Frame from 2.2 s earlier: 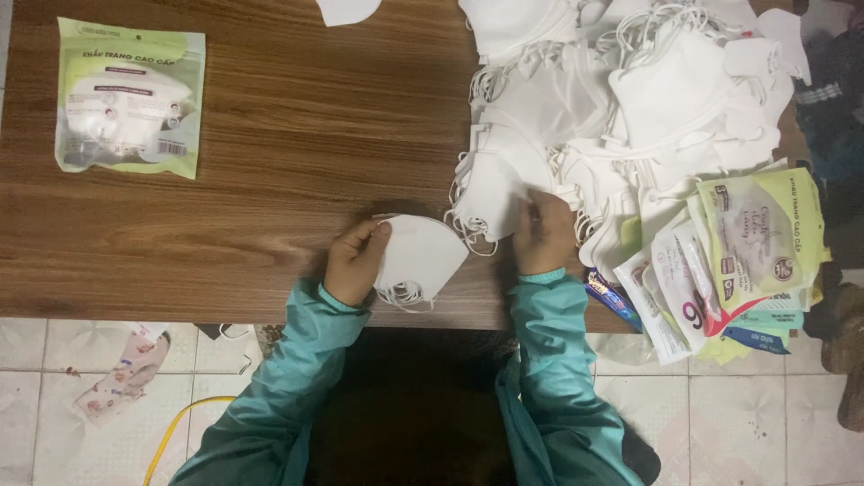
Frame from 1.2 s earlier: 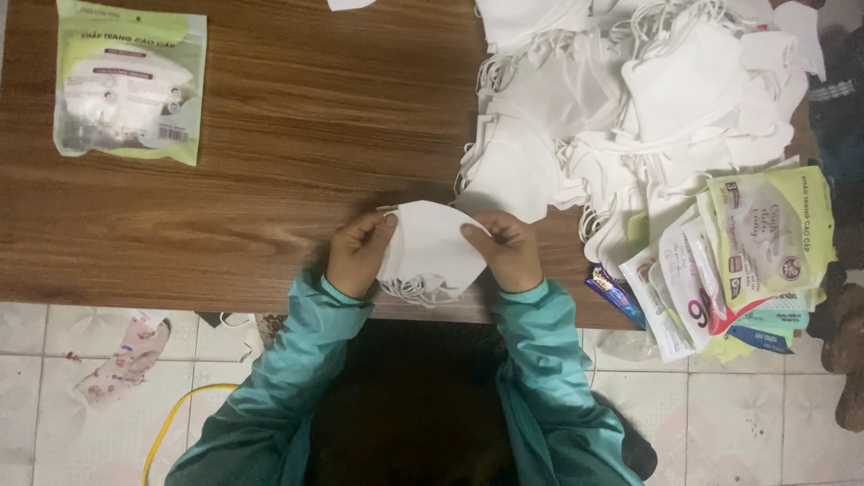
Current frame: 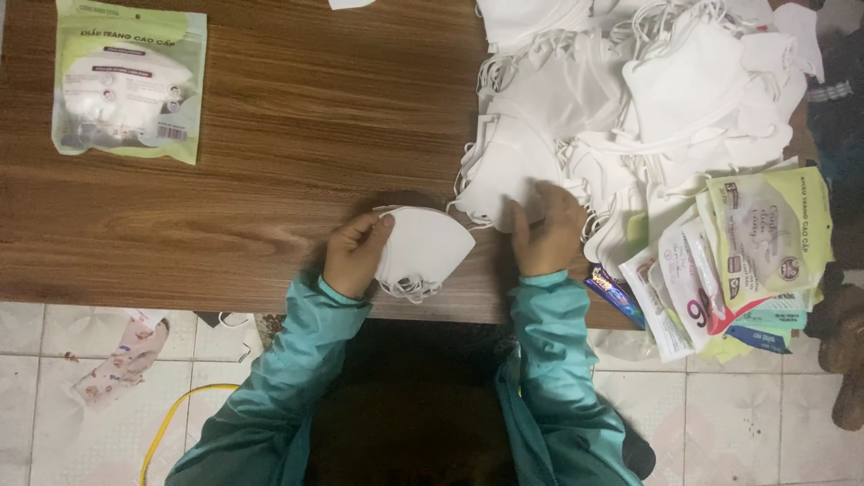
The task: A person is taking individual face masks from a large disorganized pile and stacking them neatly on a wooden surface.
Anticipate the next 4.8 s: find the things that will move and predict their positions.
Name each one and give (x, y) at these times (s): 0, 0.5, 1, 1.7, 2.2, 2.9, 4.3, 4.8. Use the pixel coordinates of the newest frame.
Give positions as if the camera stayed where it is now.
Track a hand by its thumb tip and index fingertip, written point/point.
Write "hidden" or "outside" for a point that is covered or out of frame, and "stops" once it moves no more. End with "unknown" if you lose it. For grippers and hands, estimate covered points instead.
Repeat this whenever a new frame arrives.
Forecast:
white face mask: (510, 175) (504, 184) (449, 236) (421, 242) hidden hidden hidden hidden
left hand: (388, 220)/(397, 224) (388, 220)/(394, 222) (387, 217)/(392, 209) (395, 219)/(398, 213) (384, 216)/(389, 208) stops
right hand: (513, 205)/(537, 185) (529, 196)/(538, 191) (476, 227)/(481, 224) (443, 230)/(445, 227) (526, 185)/(556, 154) (539, 184)/(545, 180) (492, 195)/(507, 182) (517, 195)/(552, 159)

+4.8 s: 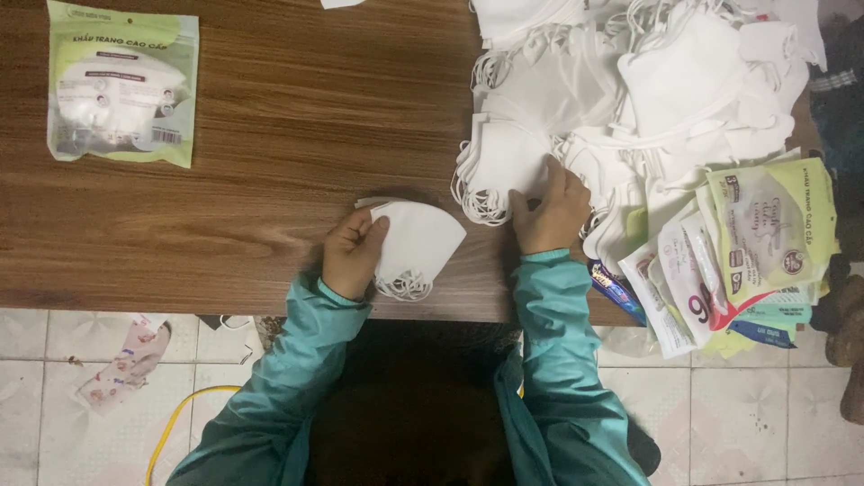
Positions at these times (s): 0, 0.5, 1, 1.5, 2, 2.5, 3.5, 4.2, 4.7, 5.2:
white face mask: (509, 162) (508, 162) (507, 162) (495, 173) (493, 175) (491, 194) hidden hidden hidden hidden
white face mask: hidden hidden hidden hidden hidden hidden (500, 169) (491, 175) (427, 242) hidden
right hand: (515, 195)/(549, 158) (515, 195)/(544, 160) (516, 193)/(540, 168) (521, 190)/(532, 186) (514, 197)/(534, 177) (529, 194)/(536, 189) (474, 217)/(479, 214) (516, 188)/(526, 182) (457, 237)/(461, 229) (500, 193)/(515, 177)

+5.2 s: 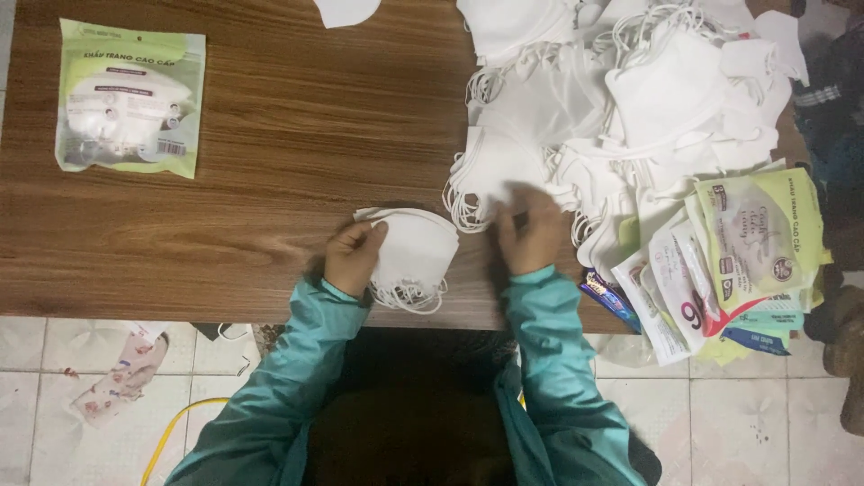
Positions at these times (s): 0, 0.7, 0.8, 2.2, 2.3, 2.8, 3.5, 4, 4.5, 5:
stack of white face masks: (413, 252) (413, 245) (411, 244) (418, 244) (419, 243) (424, 238) (417, 236) stops
white face mask: (502, 169) (507, 169) (516, 181) hidden hidden hidden hidden hidden hidden hidden
white face mask: hidden hidden hidden (501, 164) (501, 162) (500, 176) (421, 232) (424, 232) hidden hidden
white face mask: hidden hidden hidden hidden hidden hidden hidden (484, 164) (495, 164) (506, 164)
left hand: (383, 228)/(383, 229) (379, 222)/(381, 217) (378, 219)/(379, 215) (381, 218)/(385, 216) (381, 215)/(387, 215) (389, 209)/(393, 209) (383, 209)/(392, 208) (396, 216)/(401, 219) (387, 226)/(396, 217) (373, 219)/(389, 218)
right hand: (496, 202)/(510, 187) (536, 186)/(543, 179) (542, 197)/(550, 189) (515, 188)/(543, 163) (515, 188)/(540, 167) (536, 194)/(542, 193) (452, 226)/(459, 216) (453, 224)/(458, 211) (513, 192)/(539, 168) (535, 188)/(551, 180)

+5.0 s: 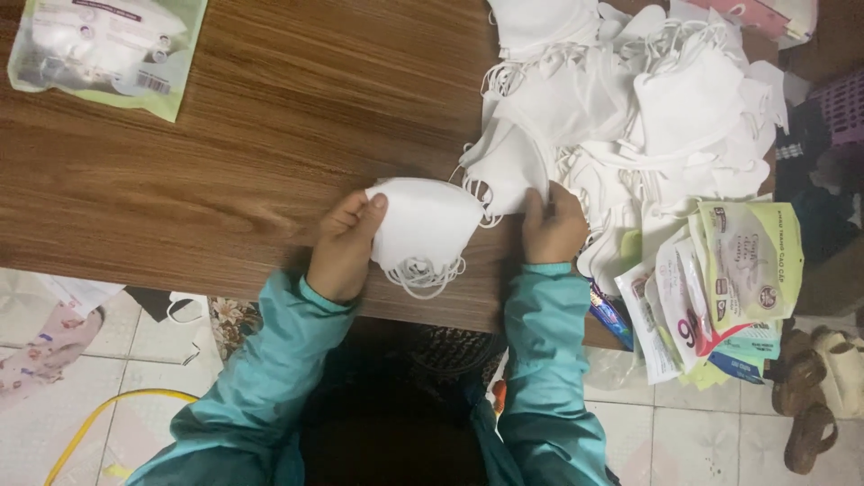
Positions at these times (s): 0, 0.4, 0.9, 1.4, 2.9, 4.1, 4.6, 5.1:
stack of white face masks: (424, 227) (431, 223) (449, 218) (528, 183) (541, 179) stops
small stack of white face masks: hidden hidden (353, 205) (392, 230) (373, 212) (344, 208) (387, 228) (412, 256)
white face mask: (510, 165) (499, 170) (499, 170) (499, 170) (435, 198) (448, 194) (461, 198) (422, 250)
left hand: (378, 197)/(392, 199) (370, 202)/(380, 203) (296, 182)/(308, 183) (345, 198)/(354, 204) (330, 201)/(334, 195) (291, 196)/(302, 190) (344, 213)/(353, 207) (378, 234)/(388, 227)
right hand: (532, 193)/(549, 187) (513, 209)/(515, 204) (427, 232)/(466, 181) (529, 193)/(584, 175) (433, 243)/(444, 224) (445, 214)/(453, 200) (461, 225)/(469, 232) (423, 243)/(453, 204)

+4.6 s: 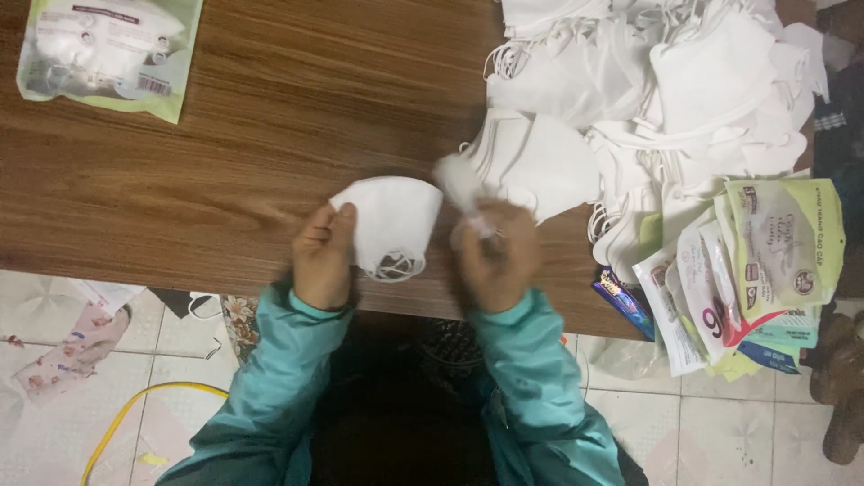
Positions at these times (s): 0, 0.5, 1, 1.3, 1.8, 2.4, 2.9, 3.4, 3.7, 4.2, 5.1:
small stack of white face masks: (390, 220) (417, 247) (420, 251) (432, 253) (431, 245) (404, 239) (422, 253) (422, 251) (422, 249) (409, 253) (418, 246)
white face mask: (462, 188) (425, 242) hidden hidden hidden hidden hidden hidden hidden hidden hidden
white face mask: (553, 165) (553, 165) (553, 165) (553, 165) (547, 158) (482, 233) (429, 248) hidden hidden hidden hidden
white face mask: hidden hidden hidden hidden hidden hidden (524, 163) (519, 166) (515, 166) (450, 232) hidden
left hand: (346, 206)/(356, 199) (382, 226)/(393, 218) (395, 230)/(407, 221) (410, 242)/(401, 202) (401, 236)/(407, 217) (378, 218)/(388, 211) (391, 226)/(391, 222) (389, 224)/(388, 224) (391, 223)/(387, 222) (383, 219)/(389, 218) (380, 219)/(386, 217)
right hand: (465, 215)/(472, 222) (428, 234)/(457, 193) (426, 241)/(451, 206) (446, 222)/(465, 199) (533, 179)/(591, 137) (507, 214)/(515, 201) (462, 214)/(465, 206) (529, 183)/(569, 152) (539, 172)/(564, 163) (484, 212)/(488, 204) (505, 184)/(526, 165)

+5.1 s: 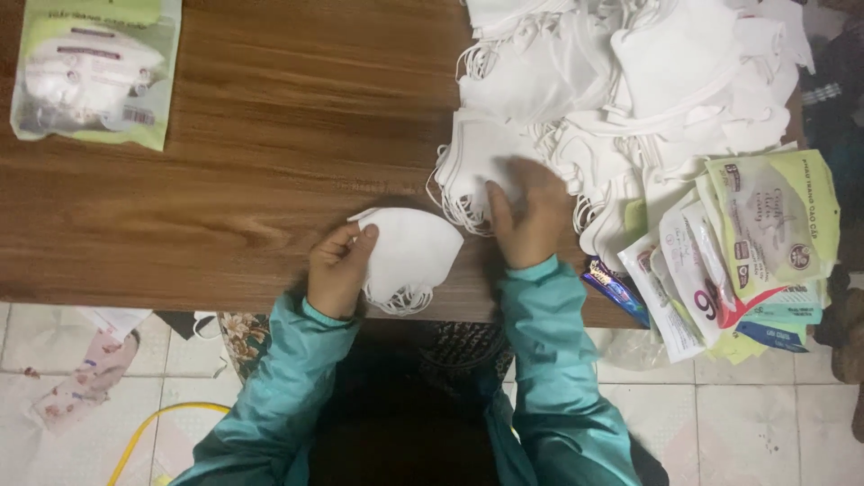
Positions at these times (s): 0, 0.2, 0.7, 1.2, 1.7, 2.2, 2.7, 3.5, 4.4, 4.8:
white face mask: (494, 154) (494, 154) (495, 159) (492, 158) (444, 234) (413, 251) hidden hidden hidden hidden
white face mask: hidden hidden hidden hidden (495, 159) (495, 159) (489, 160) (496, 180) stops
right hand: (487, 184)/(506, 164) (499, 176)/(534, 138) (507, 178)/(532, 140) (516, 166)/(525, 162) (469, 210)/(473, 205) (432, 230)/(436, 226) (487, 183)/(522, 148) (528, 179)/(538, 167) (500, 191)/(519, 172) (502, 193)/(518, 178)

